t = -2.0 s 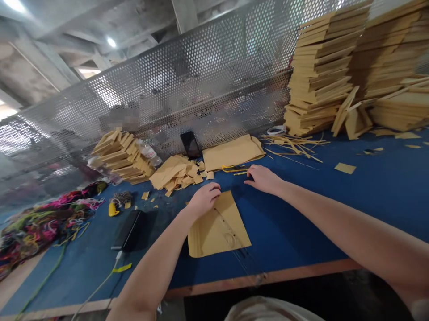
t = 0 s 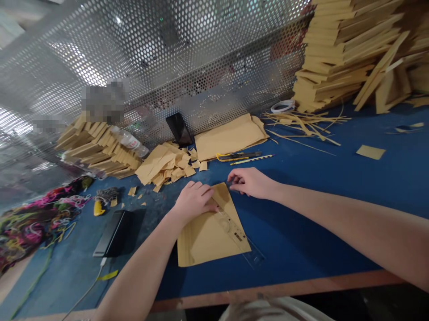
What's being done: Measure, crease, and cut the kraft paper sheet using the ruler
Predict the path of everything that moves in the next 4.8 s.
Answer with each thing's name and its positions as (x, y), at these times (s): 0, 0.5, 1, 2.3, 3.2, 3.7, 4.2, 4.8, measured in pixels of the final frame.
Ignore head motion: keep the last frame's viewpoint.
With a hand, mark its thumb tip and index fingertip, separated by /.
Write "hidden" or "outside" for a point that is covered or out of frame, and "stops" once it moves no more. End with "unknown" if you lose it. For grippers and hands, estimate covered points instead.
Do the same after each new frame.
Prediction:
clear plastic ruler: (234, 227) (232, 224) (235, 219) stops
left hand: (219, 211)/(213, 192) (216, 199)/(212, 198) (227, 219)/(221, 192) (234, 228)/(225, 192) (240, 240)/(224, 191) stops
right hand: (231, 187)/(229, 184) (232, 181)/(226, 181) (233, 189)/(227, 186) (233, 189)/(229, 188) (233, 198)/(231, 190) (233, 196)/(228, 188) (232, 194)/(230, 187) (236, 185)/(229, 185)

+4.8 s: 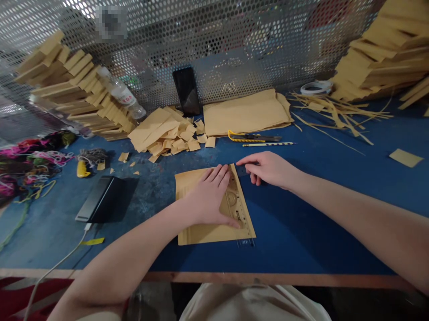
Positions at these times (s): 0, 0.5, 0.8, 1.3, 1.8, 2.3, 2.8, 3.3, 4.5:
small clear plastic scoring piece: (242, 170) (236, 163) stops
right hand: (245, 168)/(236, 167) (234, 163)/(231, 162) (236, 165)/(232, 160) (236, 165)/(235, 160) stops

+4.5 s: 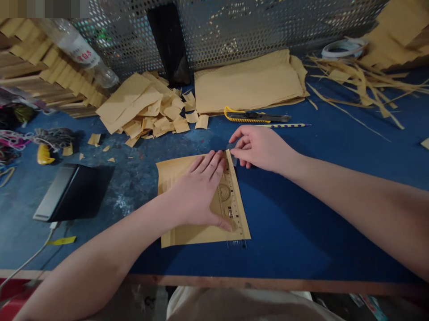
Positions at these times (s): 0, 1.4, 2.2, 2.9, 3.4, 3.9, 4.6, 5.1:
right hand: (231, 154)/(231, 146) (233, 153)/(232, 146) (233, 154)/(232, 146) (231, 152)/(231, 145) (230, 151)/(230, 145) (230, 151)/(230, 145) (227, 142)/(224, 143) (230, 150)/(227, 150)

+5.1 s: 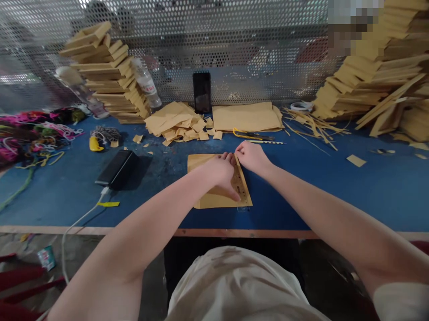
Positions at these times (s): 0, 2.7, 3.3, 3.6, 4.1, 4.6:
clear plastic ruler: (237, 182) hidden (235, 184) (231, 188) (230, 194) (263, 177)
small clear plastic scoring piece: (237, 152) (238, 159) (260, 195) (281, 178) stops
right hand: (238, 152)/(235, 153) (239, 161)/(237, 161) (261, 194)/(258, 194) (276, 177)/(275, 176) (234, 243)/(229, 223) (278, 199)/(281, 211)

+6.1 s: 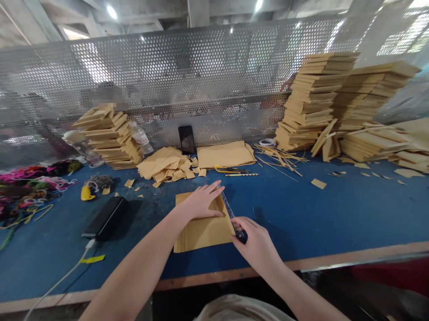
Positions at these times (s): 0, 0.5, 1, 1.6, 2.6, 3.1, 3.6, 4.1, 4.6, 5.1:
clear plastic ruler: (230, 214) (227, 213) (223, 211) (226, 212) (222, 216) stops
small clear plastic scoring piece: (258, 212) (258, 212) (258, 212) (258, 212) (258, 212) (261, 211) (232, 196) (229, 190) (226, 202) (225, 201)
left hand: (224, 217)/(225, 187) (222, 212)/(223, 188) (219, 208)/(220, 192) (221, 214)/(221, 192) (228, 232)/(220, 194) stops
right hand: (238, 233)/(229, 222) (236, 232)/(225, 213) (234, 235)/(218, 220) (234, 237)/(225, 228) (233, 239)/(226, 231) (260, 217)/(260, 207) (230, 194)/(231, 192) (226, 189)/(229, 191) (227, 200)/(225, 202) (224, 200)/(229, 202)

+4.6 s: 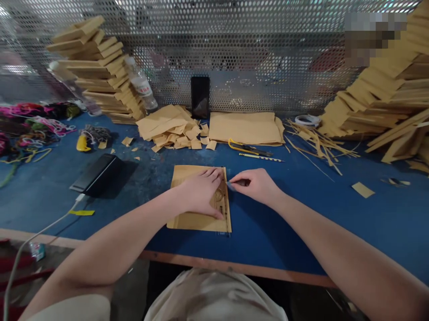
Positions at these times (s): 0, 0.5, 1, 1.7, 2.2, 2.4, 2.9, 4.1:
small clear plastic scoring piece: (231, 186) (230, 185) (227, 169) (228, 173) (230, 171) (228, 172) (229, 173) (234, 168)
right hand: (232, 184)/(229, 185) (228, 183)/(233, 186) (226, 165)/(230, 169) (228, 169)/(231, 174) (230, 167)/(228, 167) (228, 168)/(225, 168) (229, 177)/(225, 172) (235, 169)/(228, 166)

